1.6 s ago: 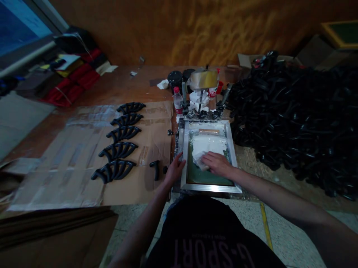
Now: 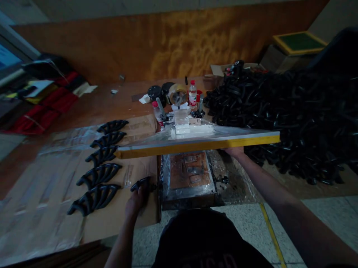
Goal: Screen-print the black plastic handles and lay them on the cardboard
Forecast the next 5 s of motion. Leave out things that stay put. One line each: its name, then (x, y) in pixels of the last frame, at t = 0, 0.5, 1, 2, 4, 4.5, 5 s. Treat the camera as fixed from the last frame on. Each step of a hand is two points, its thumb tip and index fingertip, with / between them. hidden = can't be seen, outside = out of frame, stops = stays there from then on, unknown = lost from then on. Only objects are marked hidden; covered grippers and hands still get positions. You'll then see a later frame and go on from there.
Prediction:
aluminium printing screen with yellow edge: (193, 138) (193, 138) (193, 138) (194, 165) (200, 132) (200, 132) (198, 159)
ink-covered squeegee: (182, 119) (182, 119) (182, 119) (184, 143) (182, 117) stops
black plastic handle: (159, 181) (140, 190) (140, 190) (140, 190) (140, 190) (140, 190) hidden
black plastic handle: hidden (227, 154) (188, 165) hidden (131, 193) (128, 195) (123, 199)
black plastic handle: hidden hidden hidden hidden (225, 156) (194, 163) hidden
right hand: (221, 148)/(224, 142) (230, 155)/(231, 148) (191, 166)/(193, 163) (189, 147)/(187, 134) (228, 158)/(221, 155) (199, 164)/(193, 162) (212, 153)/(207, 150)

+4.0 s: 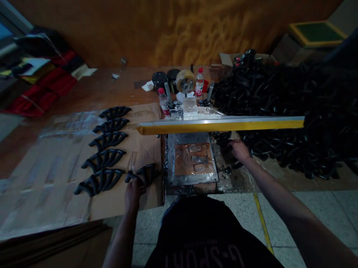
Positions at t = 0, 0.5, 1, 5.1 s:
aluminium printing screen with yellow edge: (207, 121) (207, 121) (204, 148) (199, 153)
ink-covered squeegee: (190, 106) (190, 106) (190, 106) (190, 153)
black plastic handle: (229, 147) (199, 152) hidden (132, 186)
left hand: (140, 178)/(144, 179) (150, 154)/(151, 157) (162, 149)/(170, 146) (176, 162)/(172, 155)
right hand: (232, 149)/(225, 146) (204, 153)/(198, 151) (218, 142)/(212, 140) (199, 157)/(195, 158)

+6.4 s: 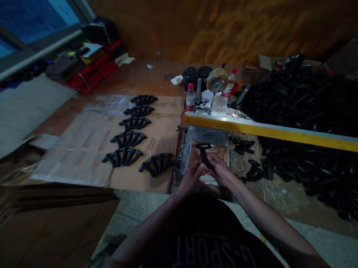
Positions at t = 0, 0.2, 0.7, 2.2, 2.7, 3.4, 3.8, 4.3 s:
black plastic handle: (204, 155) (200, 155) (182, 154) hidden hidden hidden hidden hidden
fanned bunch of black plastic handles: hidden hidden hidden (151, 164) (121, 156) (113, 141) (123, 125) (146, 105)
left hand: (204, 166)/(206, 162) (198, 163)/(199, 158) (185, 162)/(184, 156) (164, 168)/(157, 163) (102, 168)/(124, 155) (84, 160)/(110, 139) (100, 139)/(122, 123) (138, 107)/(150, 107)
right hand: (205, 156)/(207, 161) (200, 157)/(202, 160) (186, 160)/(187, 161) (161, 163)/(164, 164) (142, 172)/(138, 165) (146, 171)/(143, 167) (155, 164)/(153, 165) (161, 168)/(161, 162)

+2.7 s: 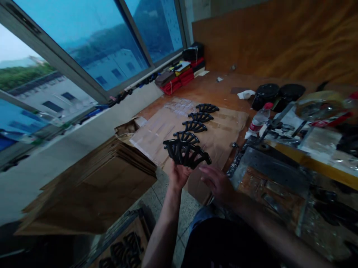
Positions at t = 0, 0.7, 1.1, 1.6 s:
fanned bunch of black plastic handles: (186, 153) (184, 139) (194, 129) (215, 116)
left hand: (173, 158)/(187, 153) (166, 146)/(183, 137) (177, 134)/(193, 127) (208, 116)/(217, 118)
right hand: (202, 178)/(198, 169) (200, 176)/(197, 171) (204, 172)/(201, 171) (204, 176)/(205, 171)

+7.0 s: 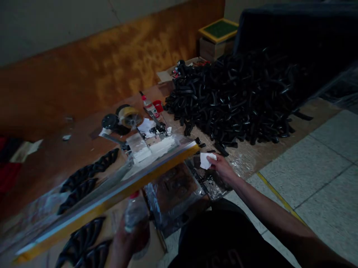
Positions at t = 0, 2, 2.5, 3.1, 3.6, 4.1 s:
clear plastic bottle with red cap: (136, 216) hidden hidden hidden hidden (117, 139)
white wiping cloth: (208, 160) hidden hidden (213, 140) (228, 154) (227, 152)
right hand: (206, 157)/(206, 157) (186, 179)/(189, 180) (200, 171)/(201, 171) (212, 136)/(210, 137) (227, 149)/(224, 151) (225, 149)/(223, 149)

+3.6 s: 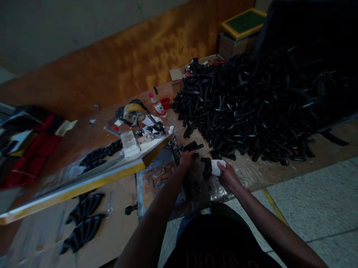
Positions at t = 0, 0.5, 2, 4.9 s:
white wiping cloth: (218, 167) (216, 165) (169, 194) (170, 129)
black plastic handle: (194, 155) (190, 163) (156, 188) hidden
left hand: (193, 158)/(195, 153) (184, 167)/(187, 162) (156, 203)/(158, 196) unknown
right hand: (217, 162)/(216, 163) (214, 162)/(214, 161) (172, 197)/(161, 202) (235, 117)/(233, 116)

